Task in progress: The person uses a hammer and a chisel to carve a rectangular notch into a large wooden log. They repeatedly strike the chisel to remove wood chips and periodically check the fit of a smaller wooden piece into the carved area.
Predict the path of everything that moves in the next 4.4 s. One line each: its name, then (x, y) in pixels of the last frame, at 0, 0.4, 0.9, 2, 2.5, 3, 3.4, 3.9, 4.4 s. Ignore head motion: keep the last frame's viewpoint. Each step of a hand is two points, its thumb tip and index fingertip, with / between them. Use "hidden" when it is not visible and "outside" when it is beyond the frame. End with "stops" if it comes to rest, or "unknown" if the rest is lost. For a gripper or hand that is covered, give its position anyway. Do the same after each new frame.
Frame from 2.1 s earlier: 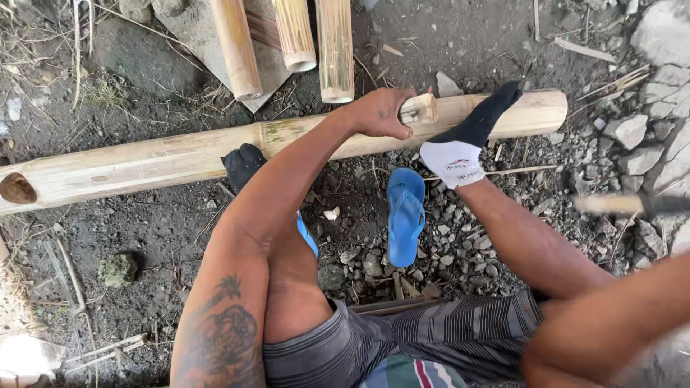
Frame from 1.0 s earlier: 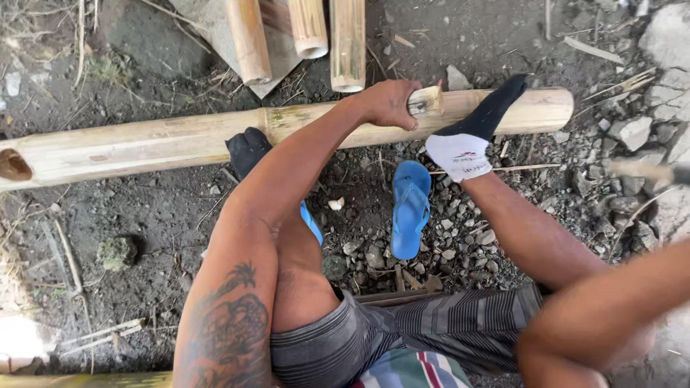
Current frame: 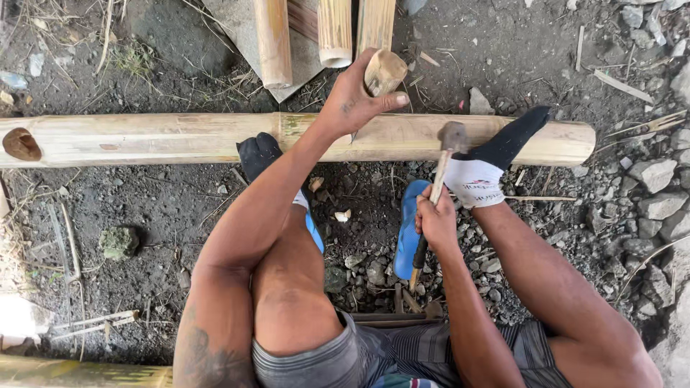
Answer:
claw hammer with wooden handle: (438, 185) (423, 184) (423, 187) (318, 107) (225, 112) (150, 89) (110, 91) (129, 123) (323, 117)
chisel with thick wooden handle: (375, 86) (315, 52) (273, 96) (289, 128) (271, 121) (257, 123) (269, 119) (273, 116) (289, 111)
left hand: (404, 100)/(387, 53) (309, 35)/(295, 8) (263, 71)/(261, 67) (318, 131)/(307, 106) (293, 117)/(284, 105) (292, 119)/(282, 104) (297, 118)/(289, 100) (303, 116)/(298, 100) (296, 118)/(289, 102)
right hand: (419, 199)/(426, 195) (406, 196)/(414, 195) (405, 196)/(415, 195) (349, 148)/(352, 122) (284, 144)/(266, 106) (220, 154)/(194, 123) (198, 146)/(190, 122) (221, 149)/(189, 102) (364, 157)/(365, 133)

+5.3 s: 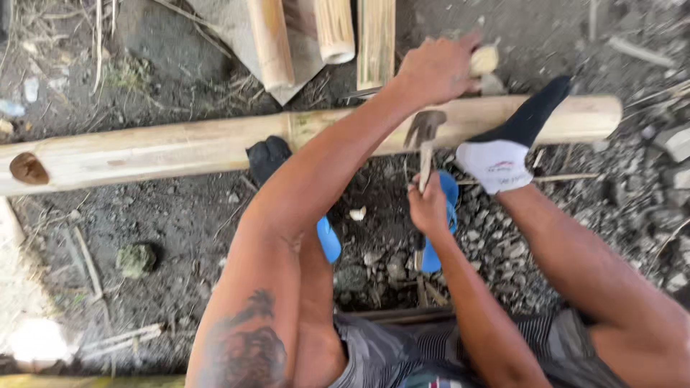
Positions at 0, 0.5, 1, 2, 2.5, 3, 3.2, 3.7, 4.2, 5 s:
claw hammer with wooden handle: (425, 172) (421, 173) (433, 172) (685, 206) outside (637, 164) (586, 150) (462, 203) (444, 206) (438, 219)
chisel with thick wooden handle: (447, 71) (389, 67) (404, 78) (431, 98) (408, 102) (422, 95) (427, 89) (375, 59) (413, 90) (372, 59)
left hand: (473, 70)/(460, 36) (433, 59)/(424, 31) unknown
right hand: (412, 183)/(418, 177) (407, 185)/(415, 178) (419, 183)/(425, 173) (638, 167)/(642, 163) outside (590, 166)/(595, 160) (554, 148)/(547, 152) (447, 210)/(448, 208) (432, 221)/(434, 218) (427, 230)/(428, 227)

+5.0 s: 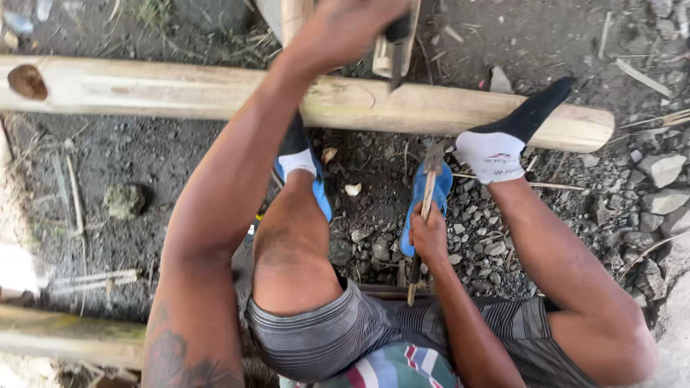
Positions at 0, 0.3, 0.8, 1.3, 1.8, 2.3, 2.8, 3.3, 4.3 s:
claw hammer with wooden handle: (426, 205) (423, 198) (424, 198) (421, 197) (422, 183) (304, 96) (271, 121) (243, 130) outside
chisel with thick wooden handle: (397, 27) (280, 84) (284, 84) (285, 86) (289, 78) (288, 91) (270, 91) (280, 102) (326, 79)
left hand: (412, 8)/(405, 16) (288, 79)/(260, 54) (291, 85)/(257, 59) (292, 85)/(258, 58) (310, 81)/(275, 50) (312, 87)/(295, 67) (289, 107)/(274, 72) (290, 93)/(283, 73) (304, 99)/(299, 80)
right hand: (414, 214)/(415, 211) (409, 208)/(412, 204) (410, 209)/(411, 205) (408, 208)/(409, 204) (410, 191)/(410, 190) (319, 99)/(309, 71) (259, 120)/(252, 92) (215, 152)/(205, 118) (103, 107)/(35, 68)

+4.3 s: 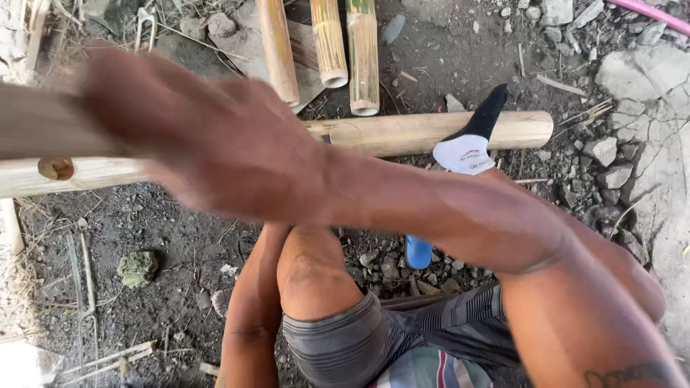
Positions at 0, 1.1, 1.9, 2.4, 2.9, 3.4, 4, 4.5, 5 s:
claw hammer with wooden handle: (65, 124) (369, 186) (397, 212) (407, 210) (492, 197) (609, 196) (588, 167) (502, 174) (427, 174)
chisel with thick wooden handle: (318, 138) (248, 124) (400, 121) (403, 123) (407, 129) (410, 140) (377, 134) (388, 133) (374, 135)
left hand: (303, 155)/(297, 142) (223, 115)/(203, 113) (419, 130)/(421, 96) (414, 138)/(417, 115) (411, 151)/(420, 128) (414, 160)/(419, 133) (382, 156)/(388, 123) (392, 154)/(396, 133) (374, 155)/(380, 119)
right hand: (205, 145)/(177, 119) (367, 202)/(368, 200) (386, 220)/(388, 217) (395, 217)/(399, 215) (470, 206)/(481, 185) (560, 175)/(565, 172) (544, 175)/(551, 175) (490, 183)/(496, 176) (420, 199)/(424, 179)

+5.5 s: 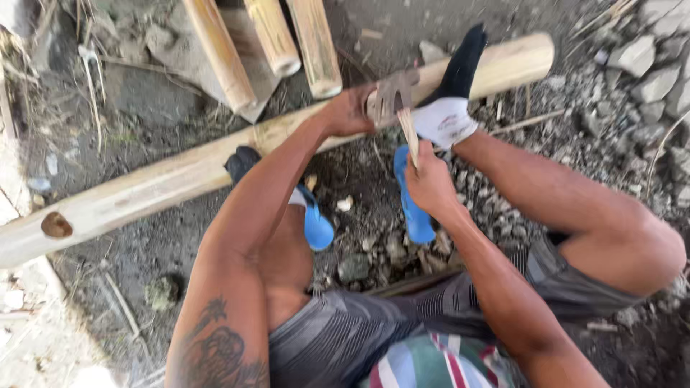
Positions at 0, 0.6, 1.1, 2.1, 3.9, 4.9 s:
claw hammer with wooden handle: (411, 140) (408, 152) (396, 173) (405, 191) hidden (360, 162)
chisel with thick wooden handle: (371, 108) (368, 123) (344, 84) (314, 110) (275, 90) (280, 76)
left hand: (374, 131)/(374, 84) (368, 146)/(373, 106) (364, 95)/(344, 65) (331, 119)/(315, 91) (288, 83)/(284, 77) (293, 67)/(290, 53)
right hand: (410, 160)/(415, 151) (406, 171)/(410, 165) (397, 191)/(393, 186) (398, 204)/(400, 202) (295, 47)/(286, 30) (356, 178)/(353, 169)

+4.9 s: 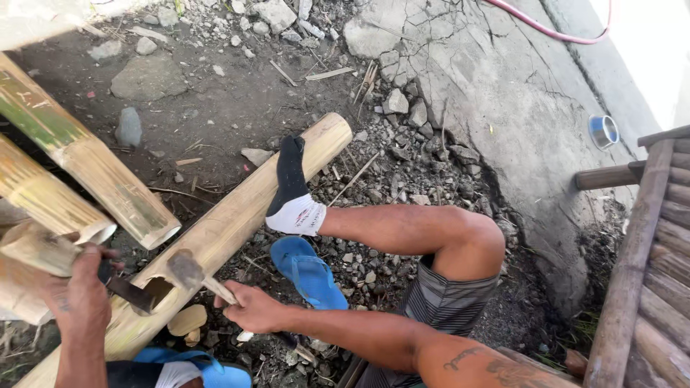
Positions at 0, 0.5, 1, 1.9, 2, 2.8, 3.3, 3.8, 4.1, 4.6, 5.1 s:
claw hammer with wooden handle: (226, 294) (226, 243) (219, 228) (219, 141) (206, 150) (255, 254) (249, 198) (216, 181) (149, 217) (217, 253) (251, 232)
chisel with thick wooden handle: (81, 269) (112, 265) (103, 263) (112, 254) (116, 252) (112, 265) (122, 265) (124, 271) (124, 271) (146, 276) (114, 274)
left hand: (94, 253)/(84, 240) (123, 248)/(114, 239) (119, 255)/(108, 246) (135, 244)/(128, 238) (138, 244)/(130, 238) (129, 251)/(108, 240) (137, 250)/(123, 244) (140, 262)/(124, 253) (148, 267)/(131, 257) (169, 267)/(145, 248) (142, 263)/(89, 249)
right hand: (231, 312)/(223, 305) (226, 259)/(225, 253) (147, 221)/(145, 214) (164, 191)/(154, 176) (169, 201)/(160, 187) (255, 265)/(250, 253) (210, 166)/(220, 171) (169, 217)/(155, 204) (164, 228)/(160, 221) (225, 262)/(219, 250) (251, 244)/(252, 242)

